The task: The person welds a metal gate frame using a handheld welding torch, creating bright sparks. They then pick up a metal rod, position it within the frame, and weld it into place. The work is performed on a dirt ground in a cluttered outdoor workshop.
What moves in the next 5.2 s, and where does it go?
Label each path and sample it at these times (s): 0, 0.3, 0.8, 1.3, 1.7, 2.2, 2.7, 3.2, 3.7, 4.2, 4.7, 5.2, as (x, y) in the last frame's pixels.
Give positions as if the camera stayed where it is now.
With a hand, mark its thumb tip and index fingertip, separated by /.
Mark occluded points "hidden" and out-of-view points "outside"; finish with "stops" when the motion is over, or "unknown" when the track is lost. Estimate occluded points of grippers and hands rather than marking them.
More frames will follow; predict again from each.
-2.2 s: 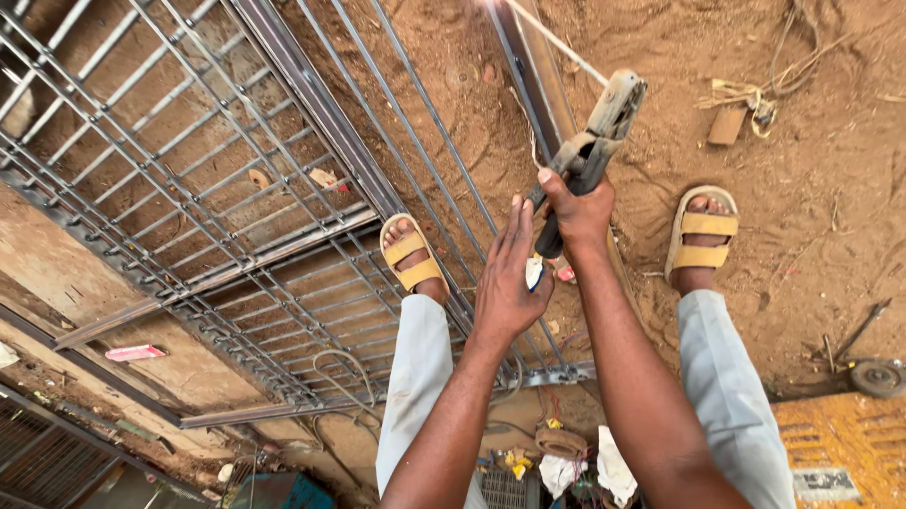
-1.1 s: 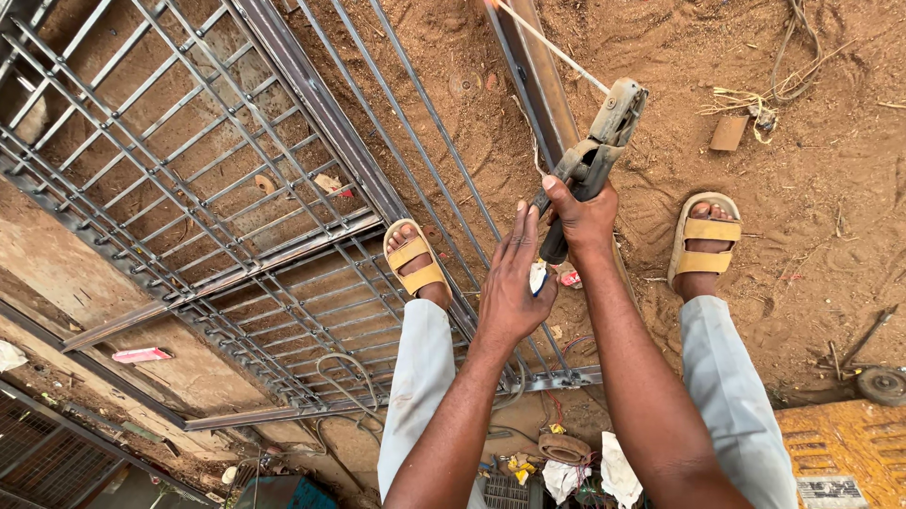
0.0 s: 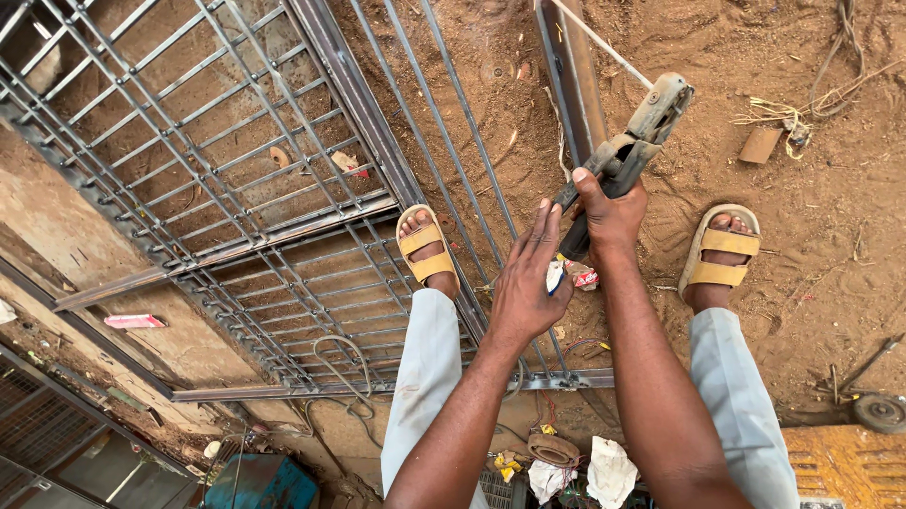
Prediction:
welding electrode holder with rod: (627, 156) (637, 170) (664, 316) (637, 327) (634, 299) (638, 300) (636, 296) (613, 295) (640, 293) stops
small white and blue box: (553, 276) (554, 269) (554, 331) (540, 352) (540, 338) (544, 337) (543, 339) (535, 341) (549, 340) stops
left hand: (570, 280)/(553, 201) (570, 272)/(555, 196) (569, 355)/(598, 321) (551, 377)/(582, 342) (553, 362)/(580, 317) (555, 361)/(585, 313) (558, 362)/(584, 311) (555, 363)/(572, 314) (562, 361)/(590, 310) (564, 361)/(586, 313) (560, 361)/(588, 309) (557, 362)/(587, 307)
right hand: (578, 171)/(597, 172) (587, 185)/(609, 171) (632, 327)/(647, 318) (603, 339)/(619, 329) (606, 312)/(618, 300) (610, 309)/(624, 294) (605, 314)/(615, 304) (588, 306)/(596, 298) (614, 304)/(623, 294) stops

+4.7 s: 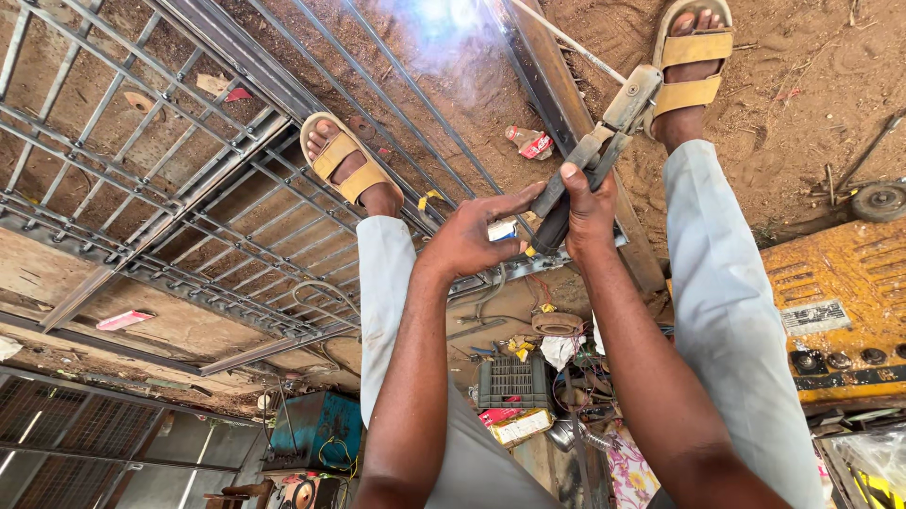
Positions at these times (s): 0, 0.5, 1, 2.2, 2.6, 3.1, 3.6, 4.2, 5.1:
welding electrode holder with rod: (600, 150) (599, 149) (594, 150) (625, 246) (625, 245) (628, 245) (632, 234) (621, 205) (624, 208)
small white and blue box: (503, 229) (502, 232) (504, 226) (536, 280) (538, 280) (540, 281) (551, 274) (568, 257) (563, 259)
left hand: (520, 251)/(540, 186) (516, 253)/(538, 184) (528, 236)/(536, 190) (557, 306)/(573, 275) (558, 305)/(575, 273) (560, 305)/(576, 274) (578, 294)/(587, 265) (597, 258)/(579, 236) (589, 260)/(574, 238)
right hand: (568, 169)/(579, 155) (566, 169)/(576, 160) (551, 177)/(573, 166) (597, 258)/(598, 254) (601, 256)/(601, 251) (602, 256)/(604, 251) (607, 249)/(607, 246) (595, 215)/(596, 218) (592, 219)/(600, 217)

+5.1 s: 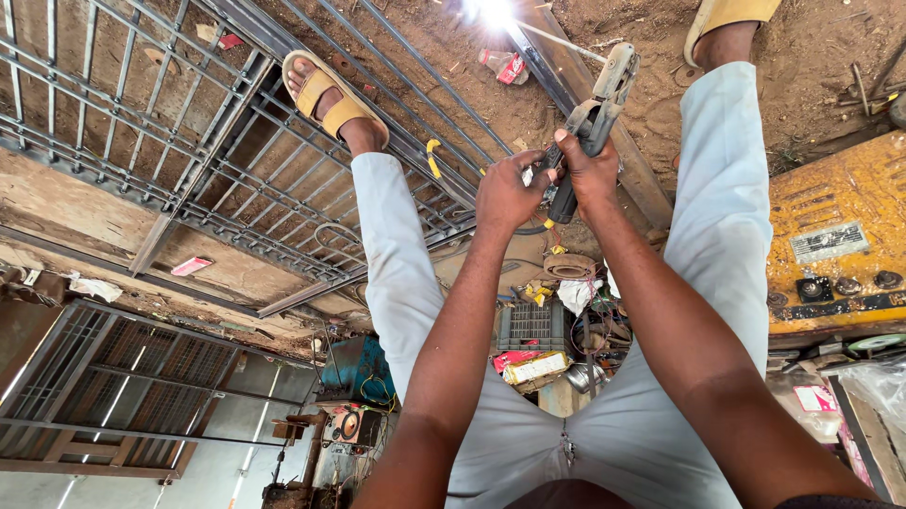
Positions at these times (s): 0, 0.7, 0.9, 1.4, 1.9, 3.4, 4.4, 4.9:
welding electrode holder with rod: (595, 120) (586, 117) (586, 115) (595, 113) (333, 12) hidden outside outside
small white and blue box: (528, 175) (518, 175) (518, 174) (520, 177) (299, 189) outside outside outside
left hand: (552, 175)/(540, 154) (541, 171)/(530, 154) (541, 170)/(530, 153) (543, 175)/(534, 152) (316, 194)/(299, 134) outside outside outside
right hand: (559, 133)/(574, 133) (547, 133)/(567, 129) (547, 131)/(568, 127) (554, 133)/(578, 127) (309, 102)/(339, 32) unknown

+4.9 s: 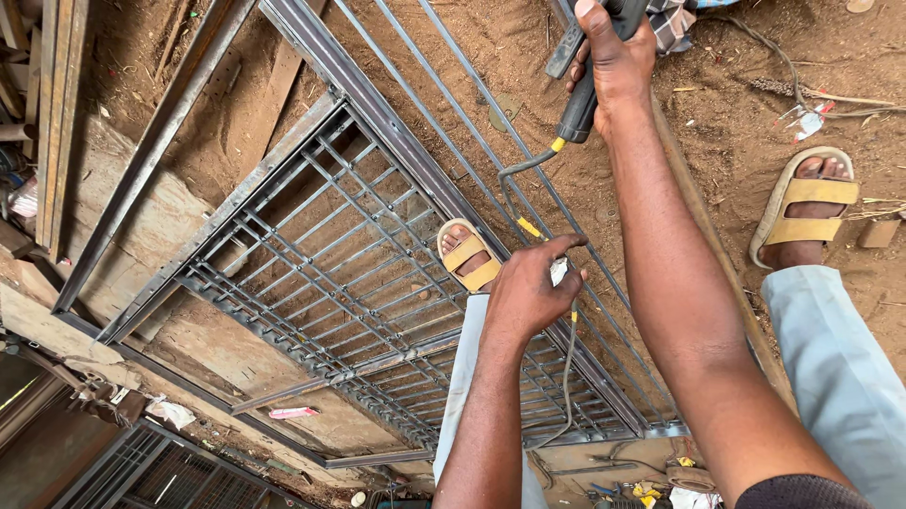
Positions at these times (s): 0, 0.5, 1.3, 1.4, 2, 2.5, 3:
welding electrode holder with rod: (595, 59) (597, 59) (598, 59) (598, 58) (598, 59) (598, 59) (560, 49)
right hand: (584, 10)/(599, 18) (583, 7)/(600, 15) (583, 9)/(601, 16) (584, 9)/(602, 16) (585, 13)/(602, 18) (580, 16)/(601, 16) (510, 105)/(558, 42)

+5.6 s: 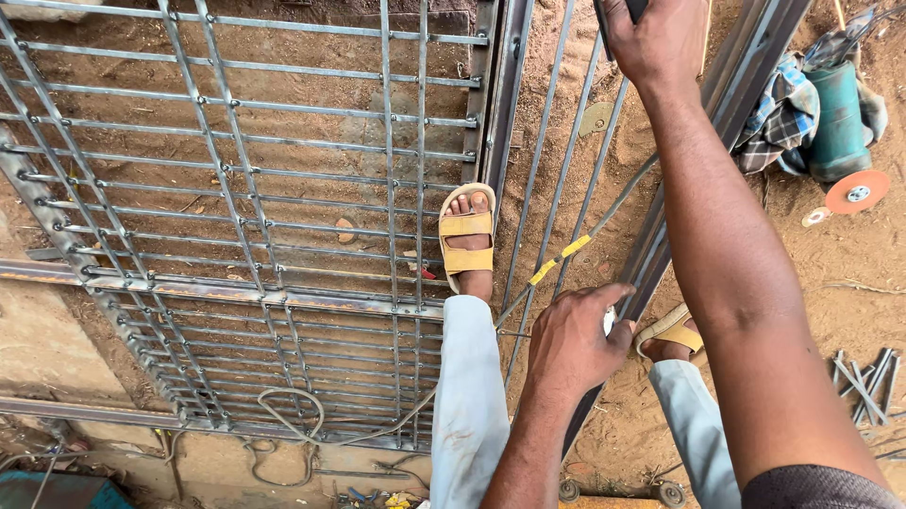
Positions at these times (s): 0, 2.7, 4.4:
small white and blue box: (609, 321) (596, 311) (580, 272)
left hand: (629, 325)/(628, 284) (613, 320)/(611, 277) (597, 273)/(588, 231)

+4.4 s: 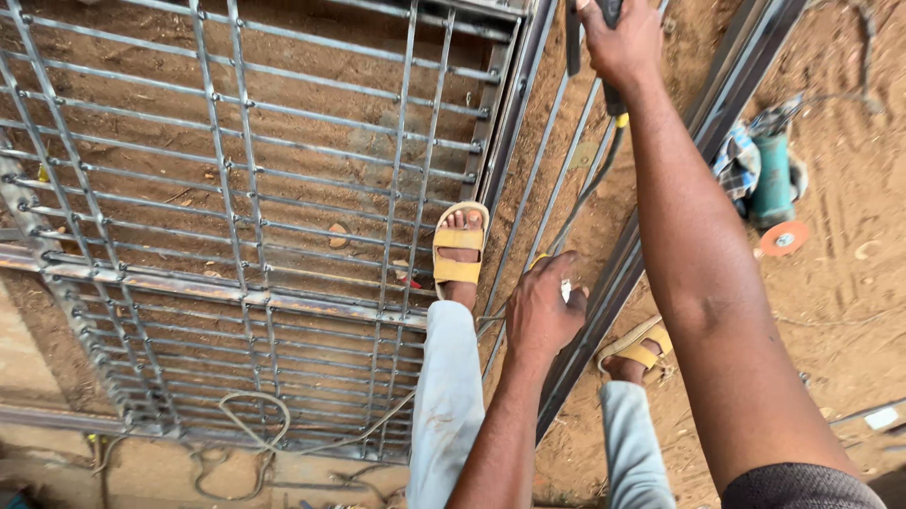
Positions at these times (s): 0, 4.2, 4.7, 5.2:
welding electrode holder with rod: (604, 40) hidden hidden (571, 76)
small white and blue box: (566, 290) (574, 281) (570, 281) (593, 311)
left hand: (580, 292)/(575, 254) (589, 280)/(578, 246) (585, 282)/(575, 247) (608, 325)/(604, 285)

